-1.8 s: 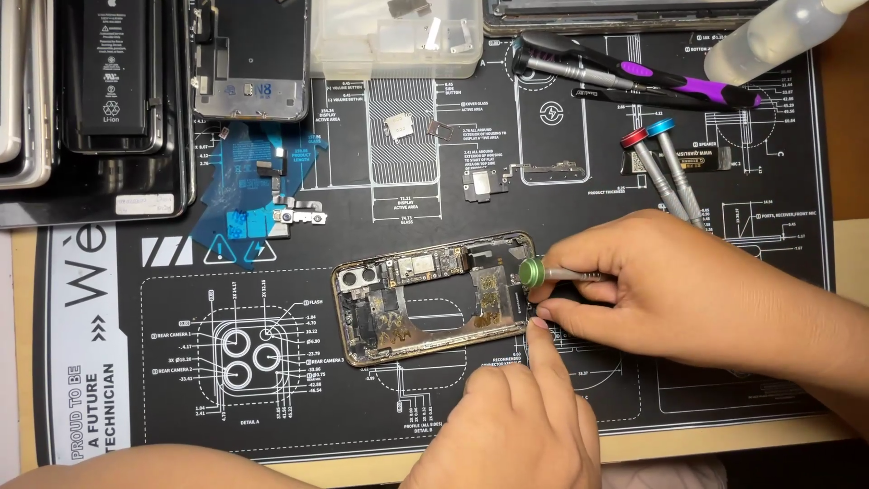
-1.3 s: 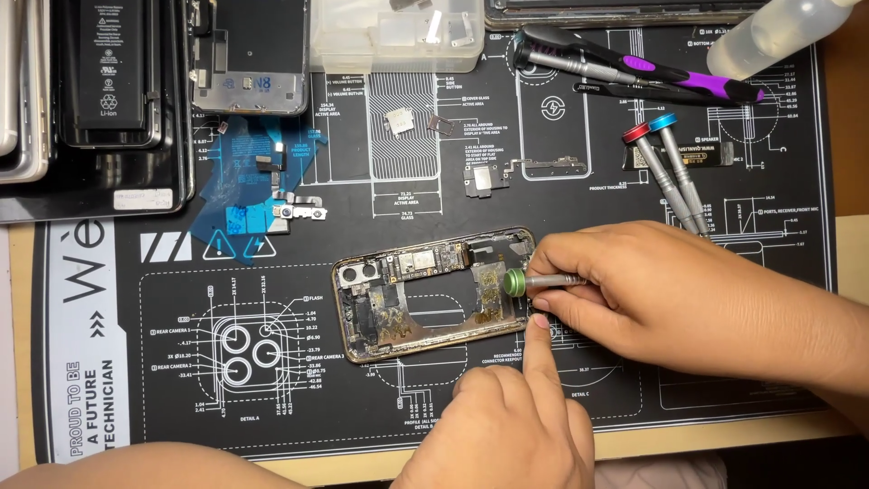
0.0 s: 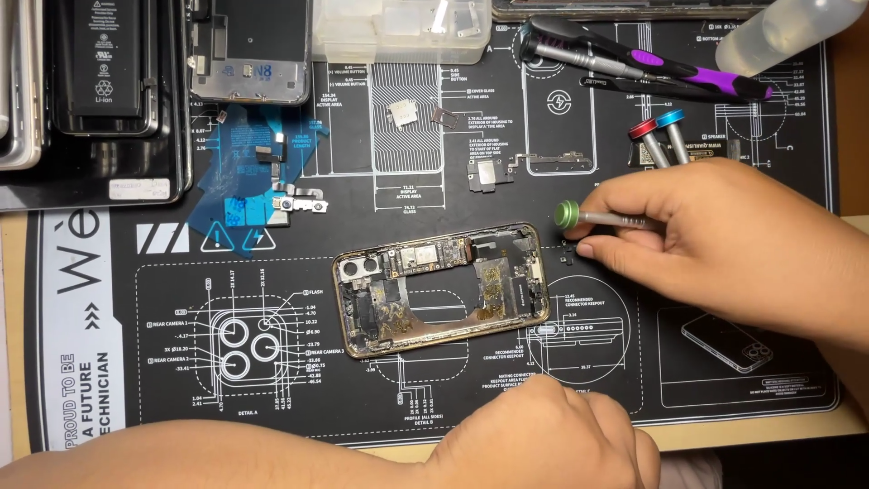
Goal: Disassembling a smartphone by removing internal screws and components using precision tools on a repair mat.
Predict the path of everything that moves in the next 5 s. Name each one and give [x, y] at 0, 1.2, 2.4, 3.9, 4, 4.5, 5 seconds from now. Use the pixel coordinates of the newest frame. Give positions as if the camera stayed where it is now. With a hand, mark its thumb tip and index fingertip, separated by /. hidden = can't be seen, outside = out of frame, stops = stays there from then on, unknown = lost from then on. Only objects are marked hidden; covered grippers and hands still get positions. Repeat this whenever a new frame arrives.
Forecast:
green-capped precision screwdriver: [600, 217] [594, 223] [591, 233] [553, 258] [554, 257] [556, 247] [562, 261]
left hand: [594, 450]/[596, 455] [585, 440]/[587, 454] [578, 439]/[591, 454] stops
right hand: [589, 250]/[595, 264] [588, 263]/[583, 258] [578, 286]/[578, 246] [545, 288]/[550, 290] [546, 289]/[554, 291] [539, 286]/[552, 281] [557, 289]/[542, 276]

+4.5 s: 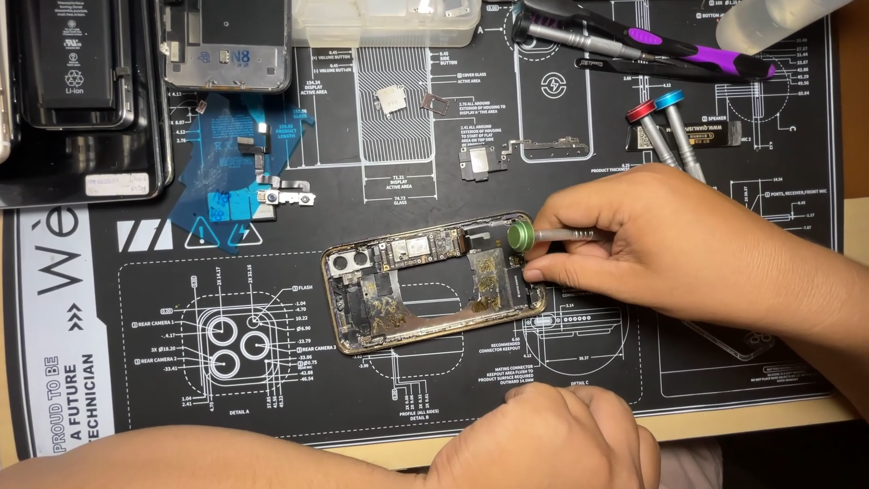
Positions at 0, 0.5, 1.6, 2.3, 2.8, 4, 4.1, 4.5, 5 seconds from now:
green-capped precision screwdriver: [551, 236] [558, 251] [551, 265] [550, 267] [555, 269] [555, 264] [556, 270] [563, 285] [556, 284]
left hand: [574, 428]/[587, 450] [574, 435]/[589, 451] [566, 429]/[585, 458] [600, 436]/[588, 420] [590, 395]/[565, 425] [557, 359]/[544, 394] [556, 353]/[542, 385] [530, 352]/[535, 378] [547, 356]/[542, 379]
right hand: [534, 277]/[548, 271] [553, 280]/[537, 267] [556, 280]/[545, 278] [547, 285]/[557, 289] [550, 285]/[571, 295] [554, 284]/[580, 296] [561, 284]/[552, 290] [574, 291]/[542, 285] [571, 283]/[553, 292]

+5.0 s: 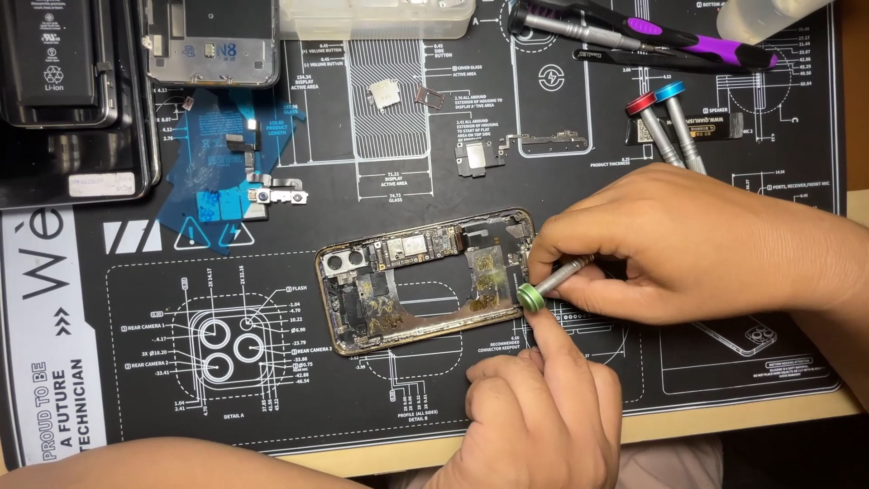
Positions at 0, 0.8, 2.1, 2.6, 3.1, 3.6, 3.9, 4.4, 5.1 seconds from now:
green-capped precision screwdriver: [554, 280] [553, 273] [576, 242] [608, 196] [617, 206] [616, 205] [618, 198] [623, 201] [605, 207]
left hand: [546, 354]/[541, 377] [541, 348]/[545, 389] [581, 388]/[556, 373] [580, 388]/[555, 373] [576, 384]/[554, 367] [581, 385]/[555, 367] [582, 387]/[552, 364] [574, 381]/[553, 364] [575, 373]/[556, 368]
right hand: [569, 278]/[551, 288] [570, 284]/[554, 279] [592, 258]/[576, 249] [620, 208]/[598, 204] [623, 203]/[599, 204] [627, 205]/[595, 207] [632, 210]/[596, 199] [622, 219]/[596, 205] [610, 223]/[607, 219]

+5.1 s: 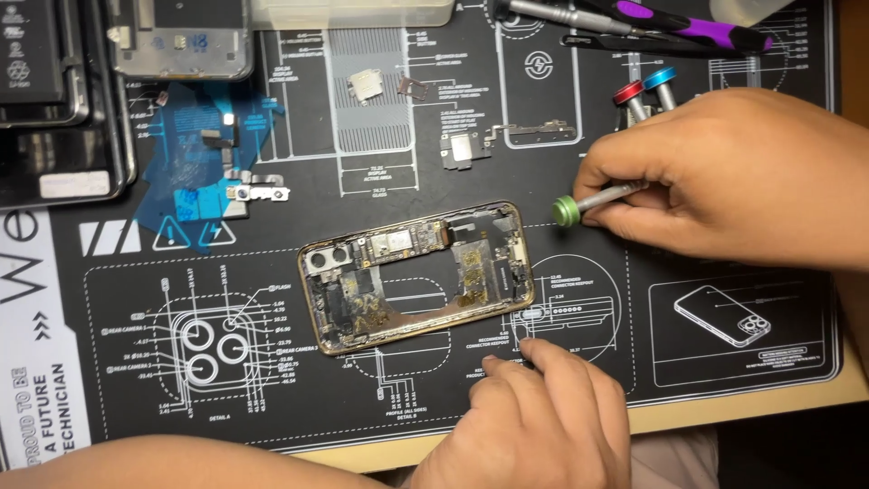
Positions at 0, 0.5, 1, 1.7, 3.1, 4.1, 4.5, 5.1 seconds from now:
green-capped precision screwdriver: [599, 198] [562, 255] [548, 271] [552, 256] [548, 233] [543, 240] [550, 226] [577, 177]
left hand: [567, 369]/[548, 364] [575, 377]/[550, 363] [575, 377]/[545, 361] [523, 371]/[517, 378] [554, 369]/[538, 378] [528, 357]/[538, 379] [544, 356]/[537, 376] [551, 358]/[539, 380]
right hand: [603, 215]/[601, 210] [569, 260]/[553, 257] [560, 274]/[539, 267] [562, 261]/[545, 260] [537, 267]/[563, 285] [544, 266]/[555, 275] [550, 260]/[552, 256] [583, 221]/[593, 221]

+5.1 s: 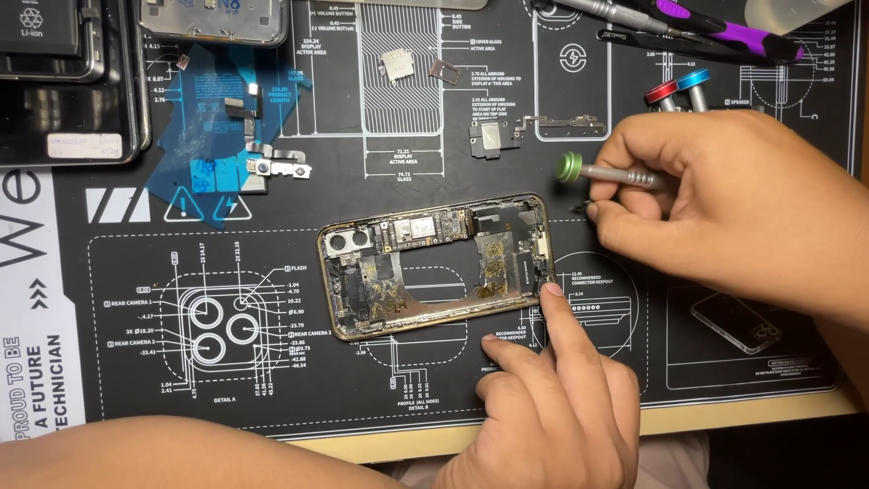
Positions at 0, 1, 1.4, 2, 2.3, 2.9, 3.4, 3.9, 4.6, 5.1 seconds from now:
green-capped precision screwdriver: [606, 174] [624, 188] [630, 170] [619, 182] [620, 179] [626, 170] [652, 160] [652, 165] [648, 156] [617, 199]
left hand: [579, 352]/[561, 374] [583, 351]/[558, 368] [583, 347]/[556, 372] [584, 345]/[555, 372] [582, 346]/[556, 367] [584, 347]/[559, 365] [579, 350]/[557, 368] [565, 340]/[562, 366] [579, 370]/[559, 359] [583, 366]/[558, 354]
right hand: [608, 218]/[618, 219] [616, 219]/[619, 225] [610, 209]/[608, 205] [605, 223]/[607, 216] [605, 222]/[593, 209] [585, 211]/[612, 224] [624, 192]/[632, 199] [634, 206]/[627, 197] [617, 199]/[602, 186] [622, 210]/[601, 210]

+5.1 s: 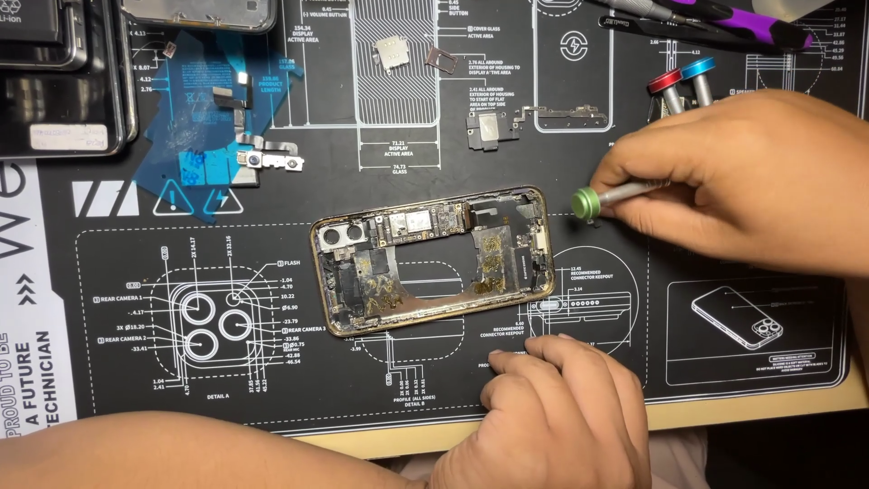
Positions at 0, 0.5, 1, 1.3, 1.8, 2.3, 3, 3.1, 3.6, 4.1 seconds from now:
green-capped precision screwdriver: [618, 194] [601, 218] [572, 261] [563, 265] [569, 259] [571, 249] [572, 254] [575, 251] [667, 188] [645, 231]
left hand: [582, 366]/[556, 353] [582, 360]/[555, 352] [583, 362]/[554, 350] [579, 360]/[551, 355] [580, 363]/[554, 353] [576, 361]/[552, 356] [581, 354]/[562, 363] [586, 362]/[562, 356] [580, 347]/[558, 354] [581, 339]/[557, 347]
right hand: [623, 205]/[602, 206] [625, 227]/[618, 214] [596, 268]/[580, 259] [584, 270]/[570, 266] [585, 261]/[568, 259] [577, 259]/[561, 251] [584, 256]/[545, 244] [583, 256]/[548, 241] [631, 206]/[606, 182] [688, 192]/[584, 235]

